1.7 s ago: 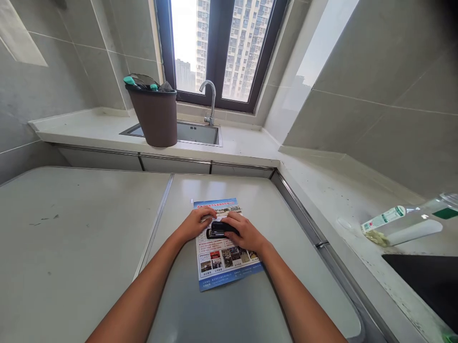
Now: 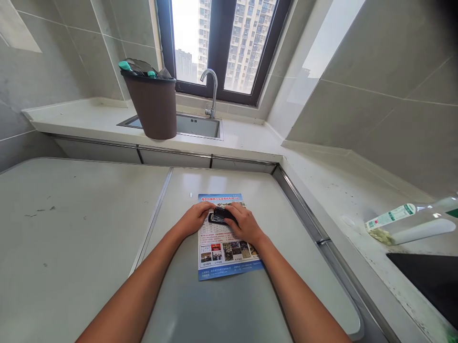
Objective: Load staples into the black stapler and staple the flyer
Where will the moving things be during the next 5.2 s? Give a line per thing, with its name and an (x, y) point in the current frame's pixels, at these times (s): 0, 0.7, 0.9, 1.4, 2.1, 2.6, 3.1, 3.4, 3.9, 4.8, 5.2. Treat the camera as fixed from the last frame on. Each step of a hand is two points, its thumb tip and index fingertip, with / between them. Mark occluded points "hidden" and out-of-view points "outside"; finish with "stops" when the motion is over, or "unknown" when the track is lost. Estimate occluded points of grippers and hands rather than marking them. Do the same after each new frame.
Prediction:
black stapler: (223, 216) (222, 215) (222, 212) (223, 211) (226, 212) (226, 212) (227, 209) (226, 207) (224, 206) (223, 206) (234, 204)
left hand: (210, 210)/(218, 210) (216, 225)/(219, 215) (216, 228)/(218, 215) (215, 219)/(216, 215) (215, 219)/(215, 214) (215, 219)/(215, 213) (214, 211)/(213, 207) (211, 203)/(209, 194) (208, 198)/(210, 200) stops
right hand: (225, 219)/(222, 211) (226, 215)/(222, 207) (228, 213)/(224, 206) (225, 213)/(222, 206) (241, 212)/(251, 207) (239, 206)/(245, 207) (227, 213)/(227, 205) (235, 212)/(225, 206) (228, 215)/(218, 213) (225, 217)/(217, 215) (236, 207)/(235, 201)

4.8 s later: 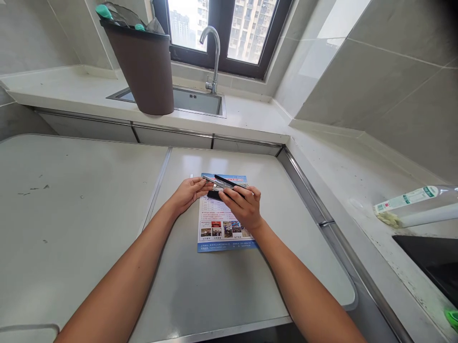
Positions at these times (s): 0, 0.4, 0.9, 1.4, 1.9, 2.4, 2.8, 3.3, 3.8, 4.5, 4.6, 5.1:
black stapler: (225, 187) (236, 185) (232, 190) stops
silver staple strip: (191, 175) (191, 175) (191, 175) (191, 175) (191, 175) (191, 175) (189, 178) (196, 180) (200, 180) (208, 184) hidden hidden
short staple strip piece: hidden hidden hidden hidden hidden hidden (263, 184) (259, 169) stops
short staple strip piece: hidden hidden hidden hidden hidden hidden (265, 185) (262, 169) stops
left hand: (209, 180)/(212, 182) (208, 179)/(211, 182) (217, 193)/(220, 192) (218, 198)/(213, 196) (217, 199)/(212, 190) (192, 172)/(193, 177) (189, 180)/(194, 176) (195, 184)/(199, 180) (199, 180)/(206, 177) (208, 186)/(210, 184) (210, 187)/(210, 187) (211, 191)/(208, 191)
right hand: (226, 198)/(217, 196) (238, 188)/(236, 182) (229, 195)/(233, 190) (219, 206)/(210, 203) (221, 203)/(209, 200) (262, 180)/(255, 174) (265, 183)/(263, 183) (263, 182)/(260, 178) (261, 182)/(256, 183) (232, 193)/(232, 184) (229, 197)/(228, 186) (230, 198)/(228, 187)

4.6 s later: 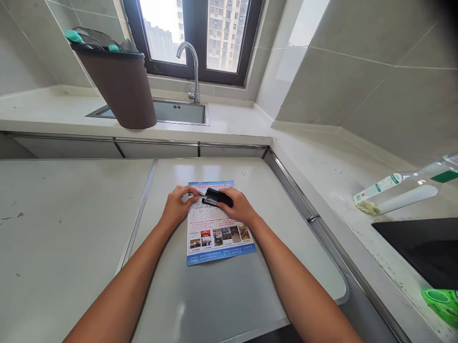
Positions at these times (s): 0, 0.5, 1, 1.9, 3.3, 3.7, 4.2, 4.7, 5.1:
black stapler: (218, 198) (219, 200) (219, 200) (217, 208) (244, 184) (240, 193) (236, 193) stops
blue and white printed flyer: (218, 222) (218, 222) (218, 222) (218, 222) (206, 223) stops
left hand: (197, 197)/(197, 197) (199, 201)/(195, 200) (201, 201)/(201, 198) (207, 212)/(206, 201) (181, 188)/(188, 186) (178, 188)/(184, 184) (179, 189)/(186, 186) stops
right hand: (217, 204)/(216, 193) (218, 205)/(215, 194) (218, 205)/(215, 194) (216, 213)/(211, 201) (247, 186)/(244, 176) (239, 185)/(237, 190) (233, 186)/(231, 189) (231, 186)/(230, 190) (230, 187)/(227, 190)

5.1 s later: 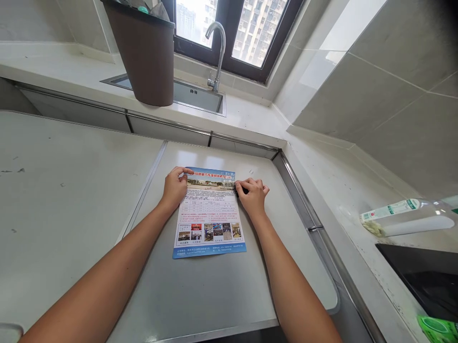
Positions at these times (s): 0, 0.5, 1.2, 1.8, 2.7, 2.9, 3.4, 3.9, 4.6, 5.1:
black stapler: (240, 189) (242, 189) (248, 176) (221, 192) (257, 200) stops
blue and white printed flyer: (210, 211) (210, 211) (212, 209) (219, 208) (256, 211) stops
left hand: (186, 175)/(194, 174) (187, 175)/(195, 173) (186, 182)/(197, 173) (181, 179)/(188, 171) (188, 183)/(185, 184) (191, 188)/(188, 190) (193, 190)/(190, 191) (192, 189)/(190, 191) (189, 186)/(180, 184) (176, 181)/(165, 181)
right hand: (238, 182)/(234, 184) (241, 182)/(235, 181) (250, 185)/(248, 173) (224, 199)/(225, 193) (271, 180)/(273, 193) (267, 181)/(270, 193) (266, 181)/(272, 193) (265, 182)/(272, 193) (262, 181)/(271, 193) (253, 179)/(263, 188)

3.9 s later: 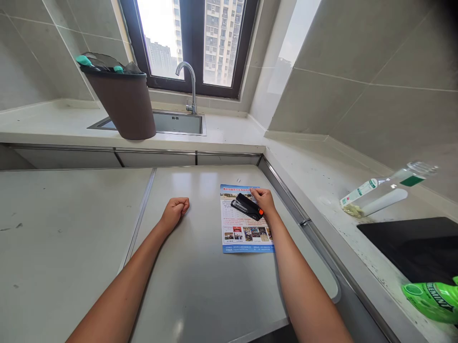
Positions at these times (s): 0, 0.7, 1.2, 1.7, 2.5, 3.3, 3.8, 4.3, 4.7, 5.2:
black stapler: (248, 207) (248, 207) (248, 207) (246, 205) (179, 216) (177, 217) (177, 217) (176, 216) (194, 217) (214, 215)
blue and white printed flyer: (246, 219) (246, 219) (246, 219) (247, 219) (177, 233) (175, 232) (175, 232) (175, 232) (193, 234) (216, 232)
left hand: (184, 210)/(182, 212) (179, 208)/(171, 208) (166, 207)/(157, 208) (153, 205)/(144, 212) (126, 201)/(125, 214) (131, 208)/(129, 215) (132, 207)/(130, 215) (134, 208)/(131, 215) (151, 211)/(143, 213) (199, 216)/(203, 208)
right hand: (251, 189)/(260, 198) (248, 189)/(259, 198) (240, 188)/(251, 194) (233, 191)/(233, 181) (172, 199)/(174, 183) (251, 192)/(251, 200) (249, 194)/(249, 202) (191, 217)/(191, 205) (198, 225)/(191, 215) (218, 220)/(215, 210)

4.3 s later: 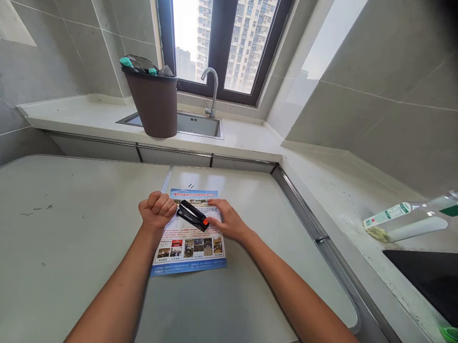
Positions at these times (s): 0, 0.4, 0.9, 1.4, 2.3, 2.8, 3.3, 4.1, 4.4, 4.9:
black stapler: (193, 215) (209, 218) (230, 219) (229, 215) (232, 214) stops
blue and white printed flyer: (191, 232) (208, 235) (234, 235) (243, 239) stops
left hand: (158, 202)/(152, 209) (172, 207)/(163, 208) (216, 218)/(219, 211) (218, 225)/(222, 213) (217, 222)/(214, 217) (217, 223)/(214, 218) (216, 223)/(215, 217) (218, 221)/(218, 206) (215, 210)/(215, 195) (212, 209)/(215, 203)
right hand: (208, 218)/(207, 205) (212, 227)/(207, 216) (233, 224)/(230, 214) (236, 217)/(230, 210) (253, 205)/(247, 217) (250, 206)/(255, 220) (249, 207)/(257, 220) (241, 214)/(235, 209) (241, 219)/(232, 217) (237, 223)/(228, 223)

